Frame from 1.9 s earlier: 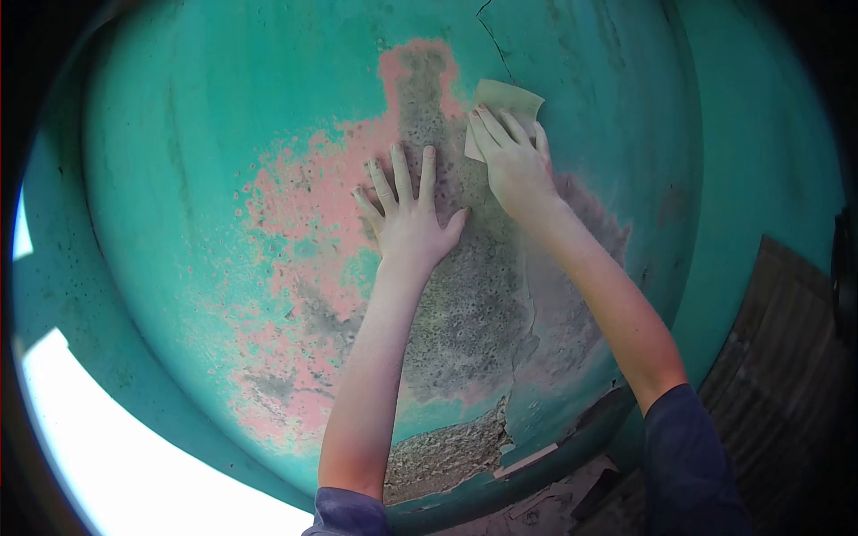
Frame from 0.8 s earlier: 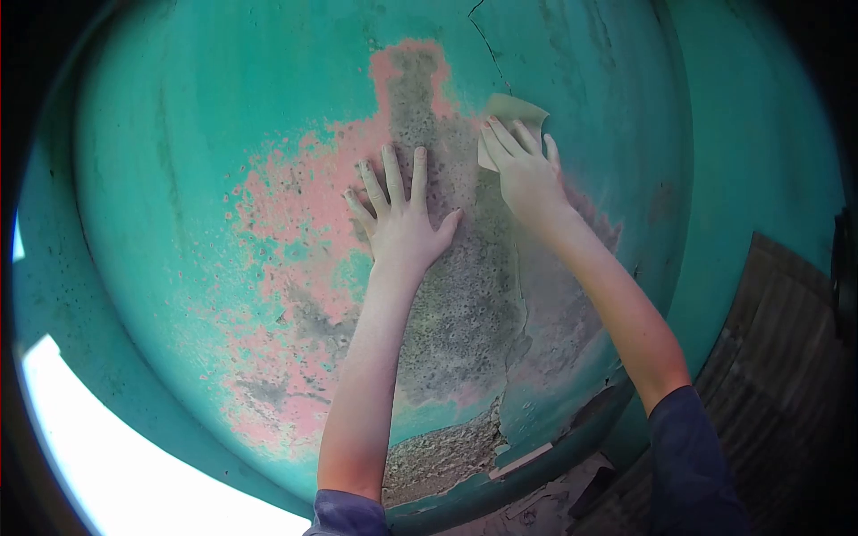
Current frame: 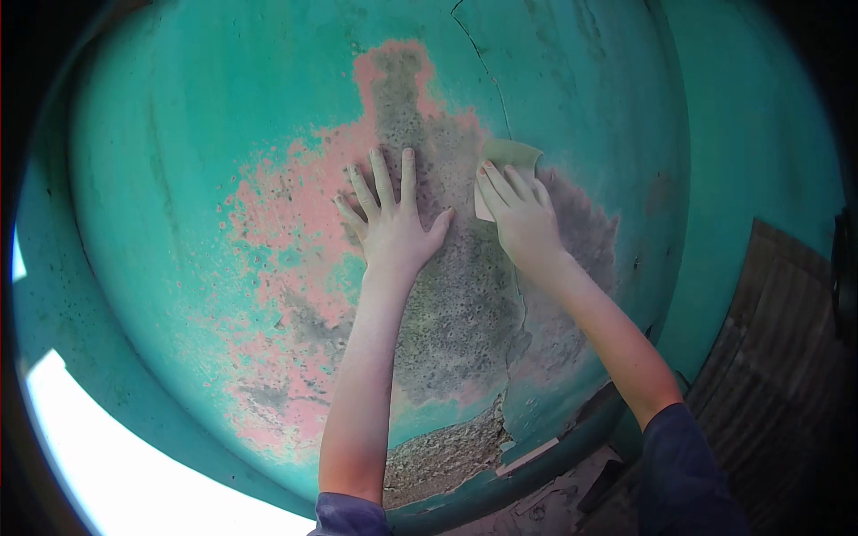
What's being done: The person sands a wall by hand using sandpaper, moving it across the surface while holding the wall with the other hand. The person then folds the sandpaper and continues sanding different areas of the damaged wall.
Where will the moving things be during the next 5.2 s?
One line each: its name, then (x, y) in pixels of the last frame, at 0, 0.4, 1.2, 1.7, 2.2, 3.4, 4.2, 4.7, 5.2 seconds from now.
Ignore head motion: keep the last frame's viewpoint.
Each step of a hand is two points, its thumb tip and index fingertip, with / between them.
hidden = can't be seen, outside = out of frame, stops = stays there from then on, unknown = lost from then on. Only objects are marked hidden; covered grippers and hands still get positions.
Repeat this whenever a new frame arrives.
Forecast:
sheet of sandpaper: (507, 178) (516, 181) (505, 259) (500, 316) (492, 345) (482, 382) (492, 379) (483, 398) (477, 413)
right hand: (507, 208)/(486, 170) (513, 211)/(494, 172) (502, 289)/(485, 256) (490, 345)/(482, 310) (479, 372)/(471, 339) (470, 403)/(474, 371) (473, 400)/(483, 369) (457, 419)/(474, 393) (461, 428)/(463, 403)

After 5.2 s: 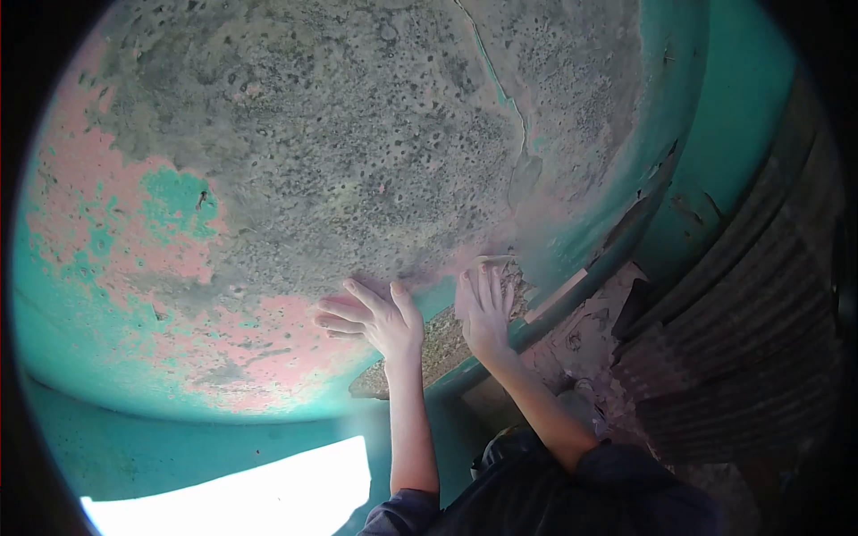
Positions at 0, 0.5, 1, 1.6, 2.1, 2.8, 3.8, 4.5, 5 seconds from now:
sheet of sandpaper: (484, 281) (485, 268) (488, 255) (507, 247) (487, 267) (518, 212) (578, 155) (594, 177) (596, 179)
left hand: (397, 283)/(341, 280) (395, 284)/(341, 281) (393, 285)/(339, 280) (394, 283)/(339, 279) (392, 283)/(336, 281) (390, 284)/(338, 279) (542, 174)/(494, 128) (525, 186)/(479, 143) (519, 189)/(475, 149)
right hand: (468, 305)/(462, 273) (467, 297)/(463, 260) (470, 288)/(466, 246) (487, 282)/(496, 239) (467, 294)/(484, 252) (489, 247)/(513, 200) (563, 194)/(567, 142) (572, 202)/(584, 168) (572, 201)/(583, 169)

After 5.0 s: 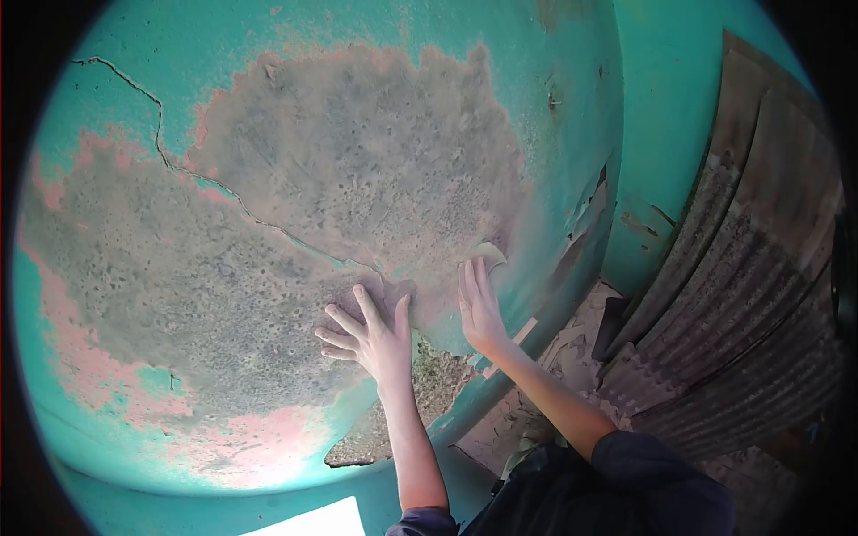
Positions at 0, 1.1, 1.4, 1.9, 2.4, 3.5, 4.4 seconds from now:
sheet of sandpaper: (484, 268) (427, 240) (372, 321) (293, 405) (263, 431) (222, 468) (251, 463)
left hand: (405, 302)/(352, 285) (406, 305)/(357, 287) (368, 369)/(336, 347) (282, 413)/(287, 397) (296, 442)/(258, 462) (262, 439)/(237, 446) (274, 454)/(238, 458)
right hand: (462, 296)/(469, 262) (417, 283)/(405, 245) (383, 345)/(363, 321) (332, 426)/(300, 414) (279, 421)/(260, 405) (255, 403)/(231, 404) (258, 400)/(236, 401)

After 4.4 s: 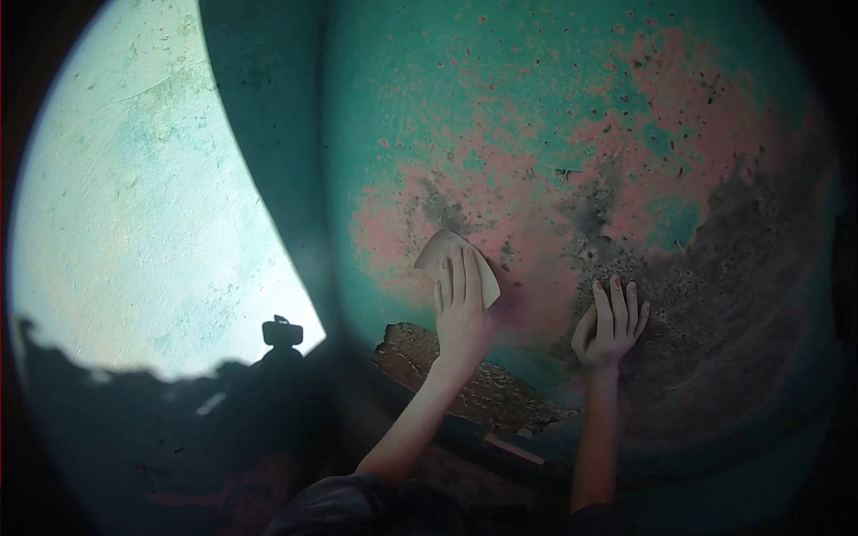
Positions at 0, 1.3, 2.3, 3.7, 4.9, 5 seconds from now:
sheet of sandpaper: (456, 268) (460, 262) (488, 318) (472, 275) (570, 321) (582, 320)
left hand: (478, 302)/(467, 252) (476, 295)/(474, 241) (516, 336)/(500, 300) (495, 308)/(484, 258) (541, 322)/(533, 299) (553, 323)/(547, 301)
right hand: (598, 309)/(599, 284) (598, 311)/(599, 287) (618, 334)/(619, 307) (617, 345)/(618, 324) (552, 370)/(585, 344) (549, 375)/(585, 345)

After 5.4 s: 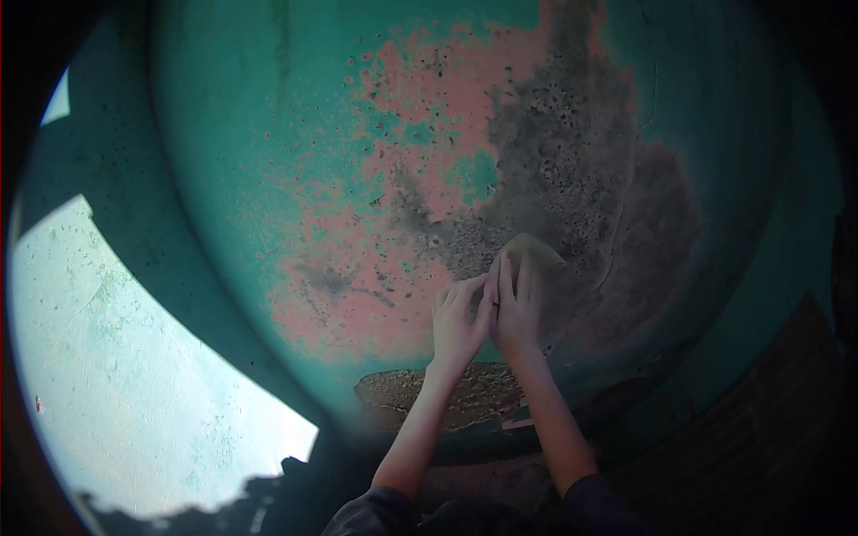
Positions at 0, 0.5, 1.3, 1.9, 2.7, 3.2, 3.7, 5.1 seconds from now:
sheet of sandpaper: (524, 269) (569, 273) (550, 247) (534, 237) (557, 148) (542, 102) (537, 117) (547, 119)
left hand: (485, 298)/(476, 272) (491, 316)/(456, 281) (491, 313)/(455, 286) (478, 286)/(451, 249) (486, 245)/(458, 201) (491, 198)/(493, 185) (496, 199)/(483, 168) (481, 198)/(458, 149)
right hand: (491, 295)/(506, 258) (537, 295)/(566, 263) (519, 275)/(536, 238) (514, 263)/(521, 222) (540, 182)/(536, 136) (533, 141)/(521, 93) (534, 155)/(516, 108) (539, 155)/(522, 108)

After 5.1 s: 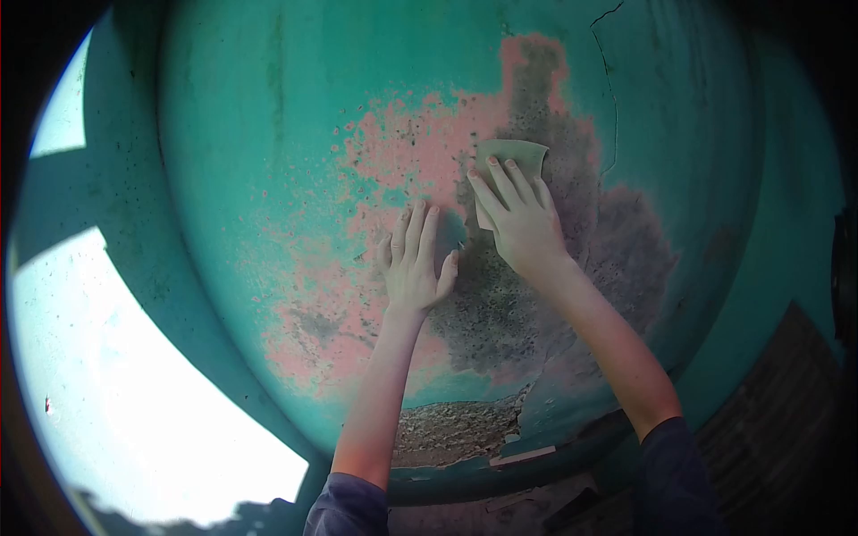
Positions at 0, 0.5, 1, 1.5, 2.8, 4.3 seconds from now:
sheet of sandpaper: (508, 180) (495, 186) (489, 187) (533, 222) (558, 212) (578, 137)
left hand: (451, 253)/(430, 210) (435, 235)/(416, 194) (436, 235)/(417, 194) (435, 234)/(419, 194) (471, 296)/(455, 262) (521, 235)/(528, 199)
right hand: (502, 213)/(485, 171) (486, 221)/(470, 182) (483, 221)/(463, 180) (521, 256)/(512, 213) (548, 244)/(542, 202) (573, 170)/(562, 129)

